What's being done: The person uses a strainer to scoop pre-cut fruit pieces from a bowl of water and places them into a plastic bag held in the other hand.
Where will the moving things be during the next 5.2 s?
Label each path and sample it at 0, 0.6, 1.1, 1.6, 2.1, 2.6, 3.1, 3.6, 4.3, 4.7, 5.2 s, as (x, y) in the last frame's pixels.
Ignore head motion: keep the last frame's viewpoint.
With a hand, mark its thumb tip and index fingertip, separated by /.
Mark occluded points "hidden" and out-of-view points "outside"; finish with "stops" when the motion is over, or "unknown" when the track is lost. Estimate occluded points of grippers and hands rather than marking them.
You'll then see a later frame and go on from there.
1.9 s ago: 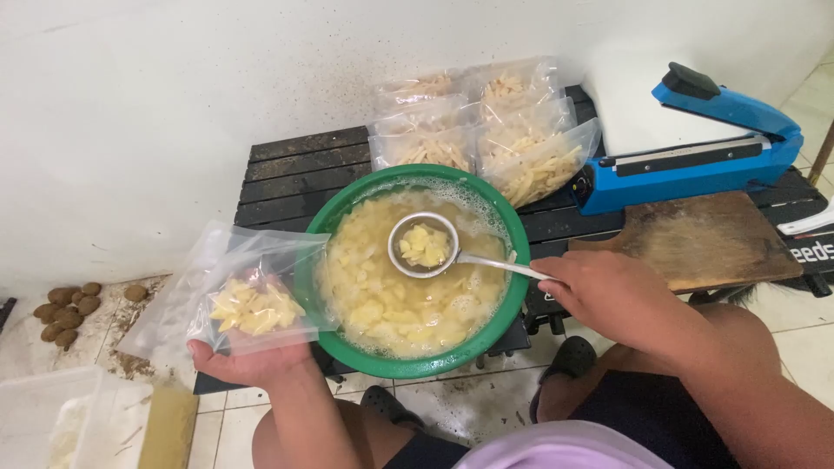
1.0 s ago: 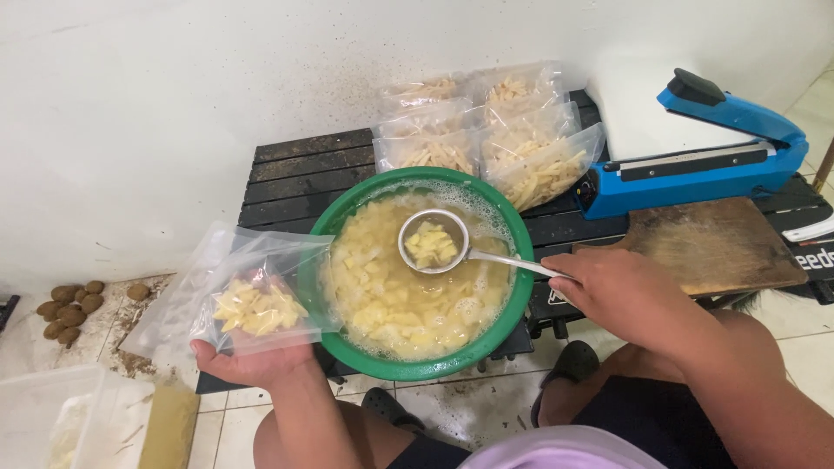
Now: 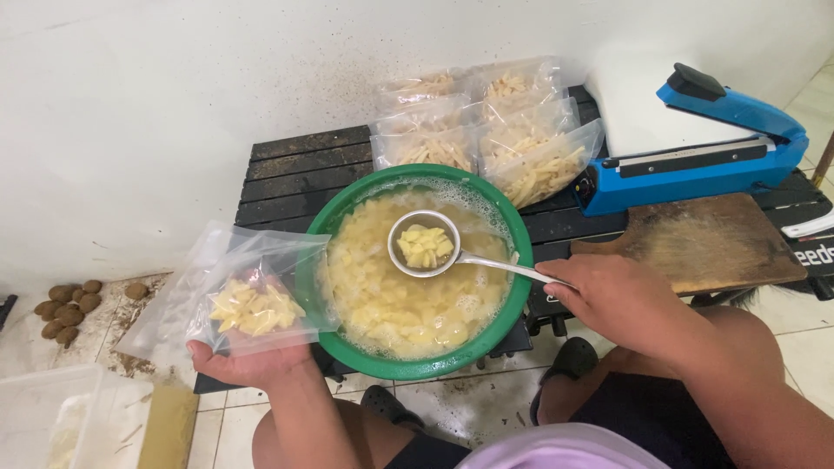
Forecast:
right hand: (552, 286)/(535, 270) (554, 301)/(543, 280) (554, 297)/(546, 271) (554, 293)/(547, 269) (555, 292)/(547, 268) (552, 296)/(543, 272) (553, 300)/(546, 275) (557, 295)/(551, 273) (560, 295)/(552, 280) (556, 294)/(547, 275) (555, 290)/(543, 270)

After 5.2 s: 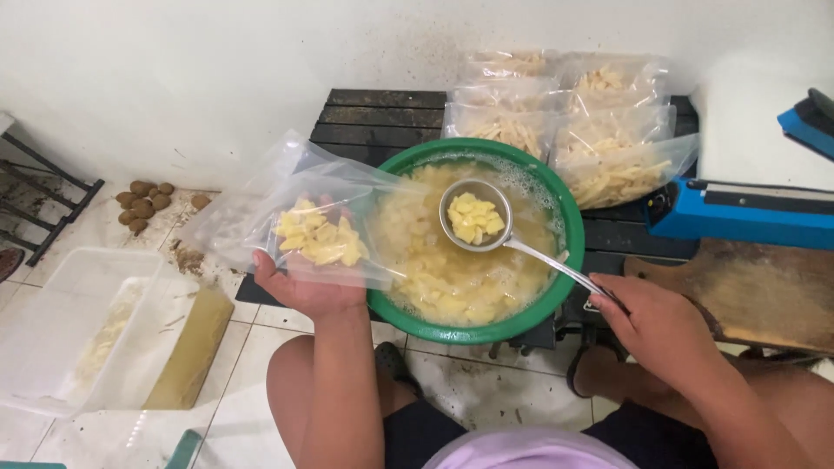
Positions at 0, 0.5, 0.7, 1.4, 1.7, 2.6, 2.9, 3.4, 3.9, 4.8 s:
clear plastic bag of yellow fruit pieces: (309, 225) (323, 232) (325, 234) (305, 239) (323, 202) (328, 169) (326, 163) (332, 152) (350, 144) (290, 184)
left hand: (259, 253)/(288, 209) (281, 257)/(304, 218) (281, 263)/(303, 222) (255, 271)/(282, 227) (284, 217)/(292, 182) (290, 169)/(263, 153) (291, 162)/(263, 144) (305, 147)/(271, 129) (338, 141)/(299, 124) (245, 203)/(261, 174)
right hand: (597, 300)/(589, 278) (594, 310)/(591, 289) (600, 307)/(596, 290) (599, 304)/(597, 280) (602, 304)/(597, 283) stops

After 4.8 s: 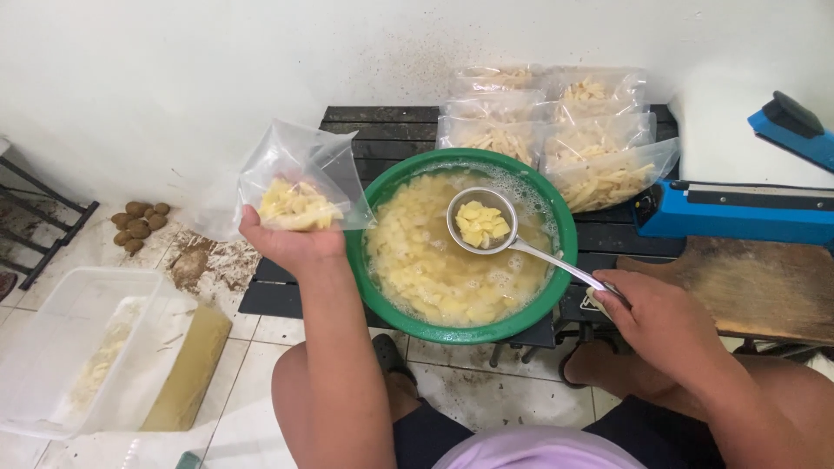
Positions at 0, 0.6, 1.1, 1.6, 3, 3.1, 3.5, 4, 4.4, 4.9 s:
metal strainer with long handle: (507, 237) (503, 230) (501, 230) (501, 233) (388, 195) (386, 198) (381, 187) (392, 201) (392, 195) (428, 193)
clear plastic bag of yellow fruit pieces: (292, 190) (326, 206) (291, 218) (294, 219) (328, 206) (326, 207) (329, 209) stops
left hand: (250, 208)/(264, 181) (287, 232)/(303, 192) (252, 248)/(266, 200) (254, 249)/(271, 201) (313, 233)/(315, 195) (304, 233)/(315, 197) (305, 234)/(316, 203) (314, 234)/(319, 199) (314, 232)/(317, 196) (284, 238)/(309, 190)
right hand: (597, 292)/(594, 277) (602, 289)/(597, 275) (593, 292)/(589, 274) (591, 296)/(587, 279) (527, 237)/(499, 218) (518, 248)/(490, 226) (524, 245)/(487, 221) (537, 263)/(501, 239) (532, 263)/(500, 237) (562, 263)/(536, 237)

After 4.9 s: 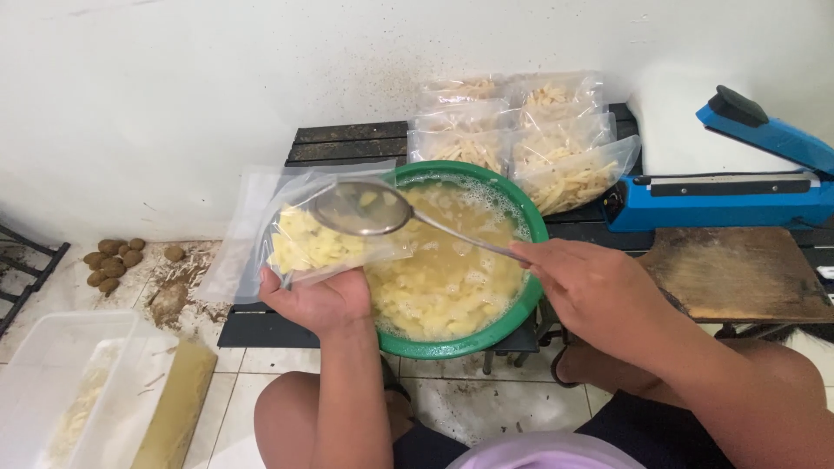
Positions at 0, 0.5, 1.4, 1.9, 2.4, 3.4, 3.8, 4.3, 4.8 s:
metal strainer with long handle: (397, 210) (483, 194) (471, 243) (471, 256) (480, 254) (479, 243) (481, 237) (489, 232) (495, 230)
clear plastic bag of yellow fruit pieces: (305, 234) (286, 237) stops
left hand: (255, 266)/(280, 215) (240, 281)/(259, 219) (219, 284)/(247, 224) (238, 284)/(256, 225) stops
right hand: (534, 268)/(507, 245) (600, 259)/(584, 237) (566, 271)/(553, 257) (565, 268)/(559, 270) (572, 281)/(583, 290) (566, 278)/(583, 280) (569, 274)/(585, 275) (576, 274)/(583, 272) (578, 271)/(599, 275)

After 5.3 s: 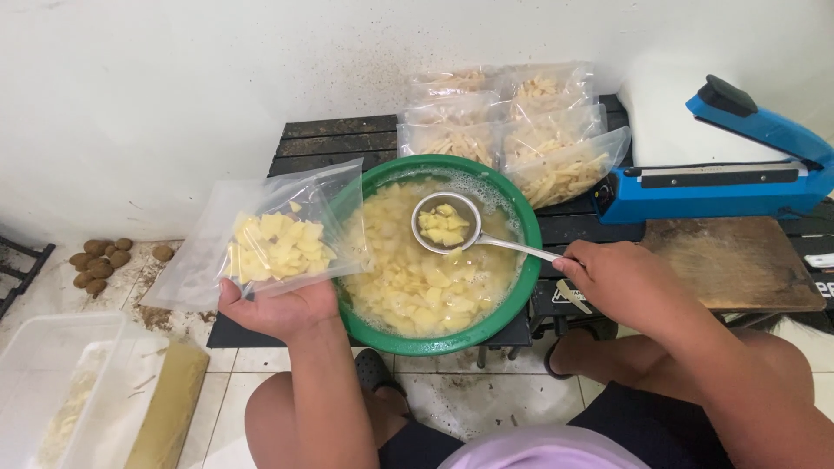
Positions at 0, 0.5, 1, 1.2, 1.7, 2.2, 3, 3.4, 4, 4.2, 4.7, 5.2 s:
right hand: (560, 261)/(574, 276) (558, 258)/(579, 272) (557, 262)/(580, 280) (563, 262)/(587, 276) (563, 257)/(589, 276) (568, 259)/(591, 276) (563, 262)/(586, 276) (561, 265)/(585, 282) (562, 263)/(588, 281) (569, 257)/(575, 263) stops

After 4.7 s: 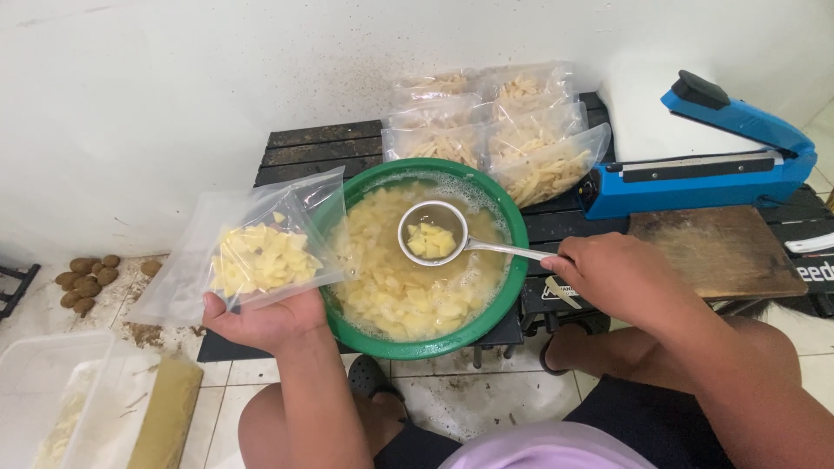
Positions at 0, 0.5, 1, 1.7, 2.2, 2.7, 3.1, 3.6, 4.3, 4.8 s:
left hand: (197, 296)/(222, 232) (195, 295)/(222, 233) (211, 295)/(227, 230) (214, 295)/(231, 231) (199, 292)/(226, 231) (214, 294)/(227, 232) (213, 294)/(228, 232) (212, 294)/(229, 231) (198, 295)/(223, 232) (196, 293)/(221, 230)
right hand: (554, 255)/(565, 261) (553, 253)/(563, 258) (545, 263)/(575, 283) (546, 260)/(571, 278) (550, 259)/(562, 266) (551, 258)/(579, 274) (546, 260)/(576, 276) (540, 265)/(575, 281) (546, 264)/(555, 278) (548, 289)/(538, 273)

